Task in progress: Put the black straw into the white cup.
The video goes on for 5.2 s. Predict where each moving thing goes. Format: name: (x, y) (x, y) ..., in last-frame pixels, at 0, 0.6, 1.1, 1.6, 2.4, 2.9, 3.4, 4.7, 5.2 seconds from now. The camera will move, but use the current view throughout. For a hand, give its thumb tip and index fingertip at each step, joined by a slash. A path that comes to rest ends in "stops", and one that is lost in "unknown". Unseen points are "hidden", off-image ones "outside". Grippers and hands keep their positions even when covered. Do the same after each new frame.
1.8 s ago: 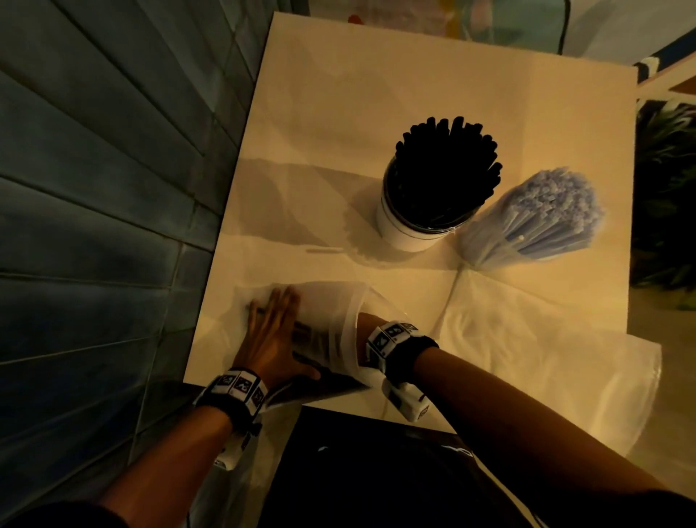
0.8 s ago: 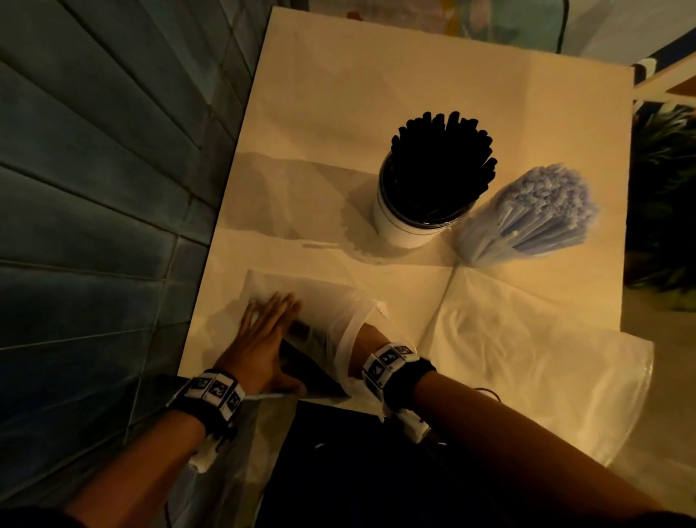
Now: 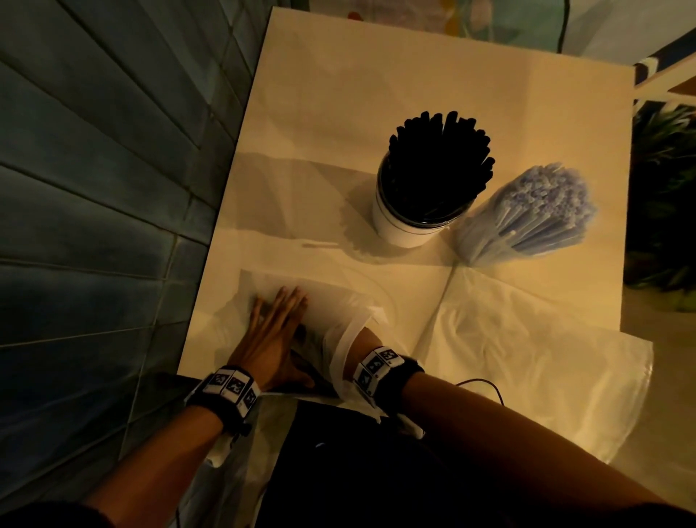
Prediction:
first bunch of black straws: hidden hidden (387, 327) (491, 316) (367, 247) (290, 203) (429, 247) (513, 143) hidden
translucent black-straw packaging bag: (311, 332) (315, 332) (325, 334) (345, 330) stops
left hand: (316, 382)/(305, 298) (312, 377)/(300, 296) (312, 350)/(287, 280) (335, 279)/(330, 245) (345, 230)/(345, 228) (355, 200)/(335, 211) (404, 290)/(408, 281) (450, 214)/(395, 140) (428, 212)/(389, 151)
right hand: (326, 361)/(326, 337) (330, 347)/(335, 326) (417, 344)/(416, 341) (520, 363)/(522, 353) (386, 308)/(391, 300) (434, 245)/(376, 262) (393, 225)/(395, 247) (475, 123)/(477, 131) (439, 168)/(435, 150)

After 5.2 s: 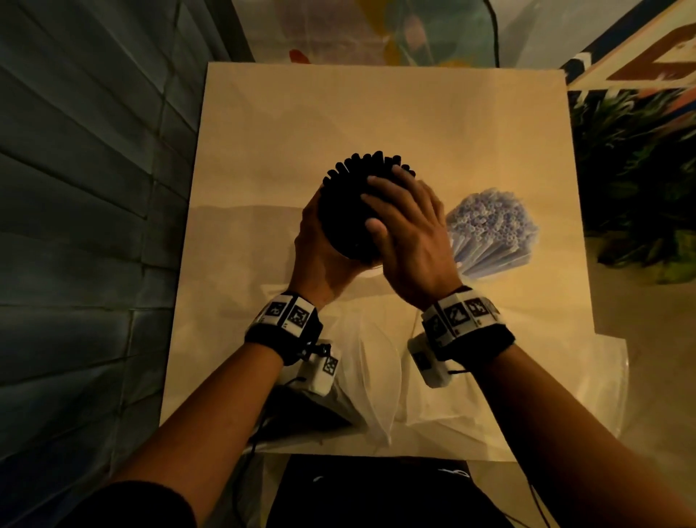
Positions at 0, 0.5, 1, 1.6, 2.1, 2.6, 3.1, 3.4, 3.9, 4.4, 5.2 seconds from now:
second bunch of black straws: hidden hidden hidden hidden hidden hidden hidden (377, 366) (433, 333) (327, 299) (498, 243)
translucent black-straw packaging bag: (324, 376) (324, 376) (309, 380) (295, 380) (295, 377) (298, 379) (305, 375) (298, 370) (318, 370) stops
left hand: (377, 253)/(331, 196) (382, 244)/(351, 172) (290, 381)/(257, 318) (305, 431)/(269, 347) (306, 416)/(266, 344) (310, 412)/(266, 338) (310, 403)/(265, 332) (297, 399)/(246, 333) (321, 371)/(273, 298) (376, 284)/(354, 312) (372, 274)/(348, 235)
right hand: (372, 218)/(369, 197) (360, 200)/(383, 159) (383, 355)/(380, 364) (323, 366)/(323, 338) (324, 406)/(316, 372) (314, 407)/(315, 367) (350, 398)/(352, 383) (390, 399)/(394, 390) (427, 384)/(452, 382) (337, 374)/(349, 344) (490, 180)/(500, 207)

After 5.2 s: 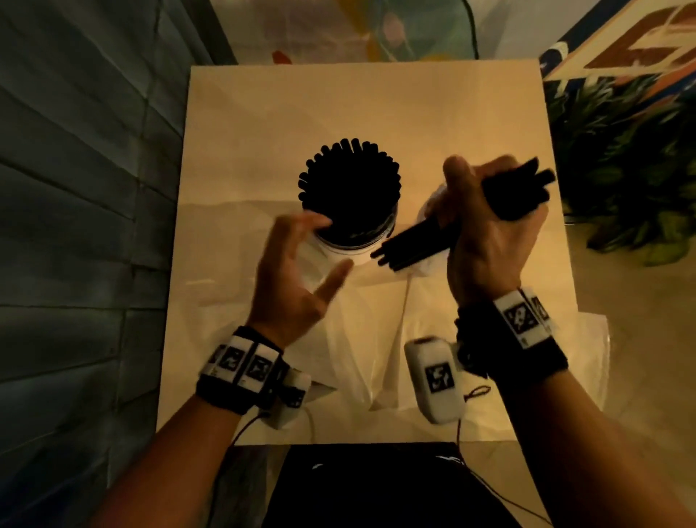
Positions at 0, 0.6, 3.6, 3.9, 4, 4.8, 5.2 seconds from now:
second bunch of black straws: (462, 218) (428, 148) hidden hidden hidden hidden hidden
small bunch of black straws: hidden hidden hidden hidden hidden (341, 364) (431, 336)
translucent black-straw packaging bag: (310, 354) (310, 354) (278, 369) (282, 373) (282, 372) (288, 371) (293, 363)
left hand: (352, 259)/(327, 223) (355, 192)/(322, 162) (290, 377)/(258, 321) (288, 379)/(258, 320) (287, 380)/(258, 319) (283, 383)/(250, 317) (281, 382)/(240, 319)
right hand: (451, 159)/(462, 184) (407, 87)/(411, 125) (328, 380)/(332, 362) (320, 397)/(328, 380) (322, 401)/(327, 379) (368, 380)/(374, 375) (465, 375)/(470, 374)

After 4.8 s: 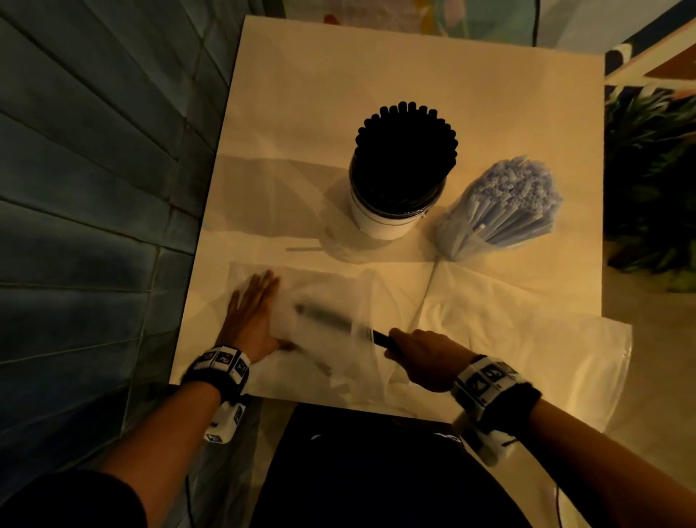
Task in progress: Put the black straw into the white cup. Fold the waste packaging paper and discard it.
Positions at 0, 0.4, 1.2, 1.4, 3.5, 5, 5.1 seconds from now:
small bunch of black straws: (361, 331) (455, 317) (445, 261) (502, 218) hidden hidden hidden
translucent black-straw packaging bag: (310, 330) (318, 321) (355, 285) (355, 285) (355, 285) (321, 335) (322, 335)
left hand: (299, 343)/(274, 275) (301, 339)/(266, 274) (447, 286)/(432, 281) (453, 256)/(445, 244) (418, 202)/(389, 126) (260, 377)/(258, 376) (258, 382)/(256, 378)
right hand: (387, 349)/(392, 347) (485, 358)/(489, 359) (417, 256)/(411, 240) (505, 149)/(489, 211) (391, 128)/(403, 98) (401, 371)/(401, 384) (404, 373)/(404, 385)

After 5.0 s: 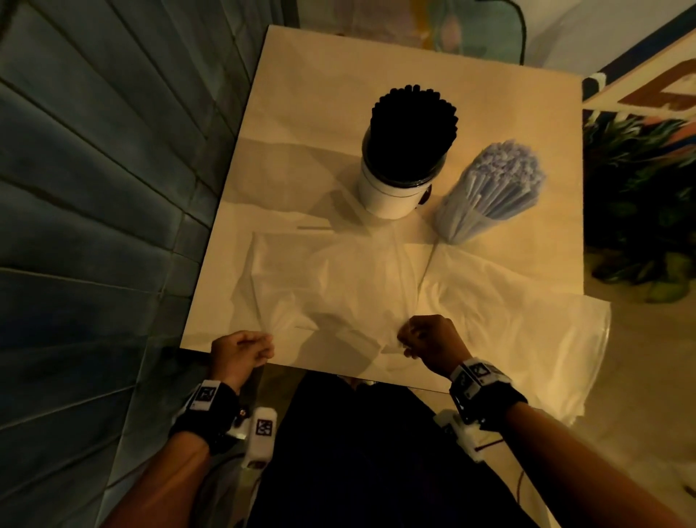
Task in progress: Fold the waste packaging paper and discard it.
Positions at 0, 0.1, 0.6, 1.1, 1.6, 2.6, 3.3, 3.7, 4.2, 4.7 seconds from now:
translucent black-straw packaging bag: (332, 294) (333, 294) (338, 308) (332, 320) (336, 325) (310, 296) (286, 253) (314, 212) (278, 236) (338, 210)
left hand: (270, 341)/(268, 340) (268, 345)/(266, 342) (251, 375)/(249, 366) (223, 342)/(222, 338) (253, 267)/(257, 270) (216, 224)/(222, 230) (266, 203)/(259, 205) (210, 214)/(211, 209) (241, 214)/(251, 202) (303, 253)/(315, 254)
right hand: (403, 335)/(403, 346) (406, 337)/(405, 347) (431, 332)/(429, 336) (427, 270)/(436, 277) (393, 260)/(391, 260) (376, 259)/(372, 266) (297, 184)/(295, 202) (413, 148)/(412, 137) (277, 181)/(279, 185) (358, 107)/(364, 101)

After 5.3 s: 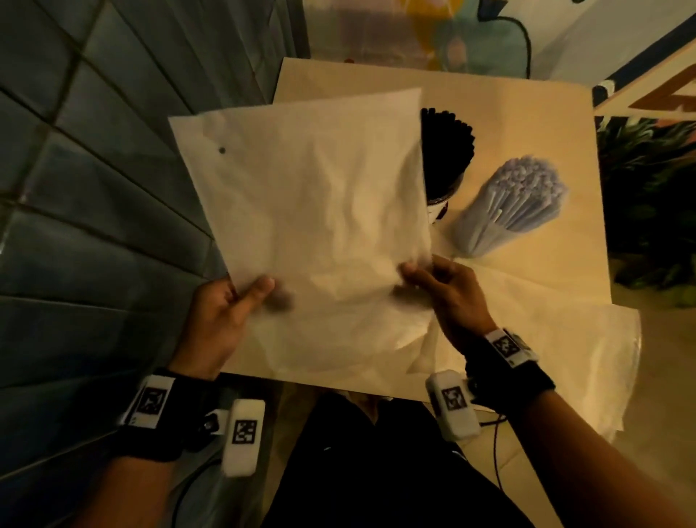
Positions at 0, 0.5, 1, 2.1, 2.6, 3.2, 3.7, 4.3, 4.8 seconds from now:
translucent black-straw packaging bag: (321, 223) (335, 251) (339, 284) (361, 323) stops
empty translucent packaging bag: (535, 343) (535, 343) (535, 343) (535, 343) (520, 356) (522, 371) (387, 296) (402, 266) (358, 325)
left hand: (269, 280)/(281, 288) (267, 298)/(258, 251) (240, 258)/(243, 258) (280, 332)/(265, 308) (320, 317)/(310, 292) (427, 277)/(430, 285) (240, 193)/(256, 203) (305, 254)/(305, 255) (346, 206)/(337, 191)
right hand: (405, 270)/(400, 270) (424, 273)/(414, 253) (451, 256)/(455, 255) (528, 303)/(535, 286) (500, 312)/(503, 305) (448, 305)/(443, 297) (503, 263)/(492, 268) (463, 171)/(447, 202) (353, 209)/(354, 210)

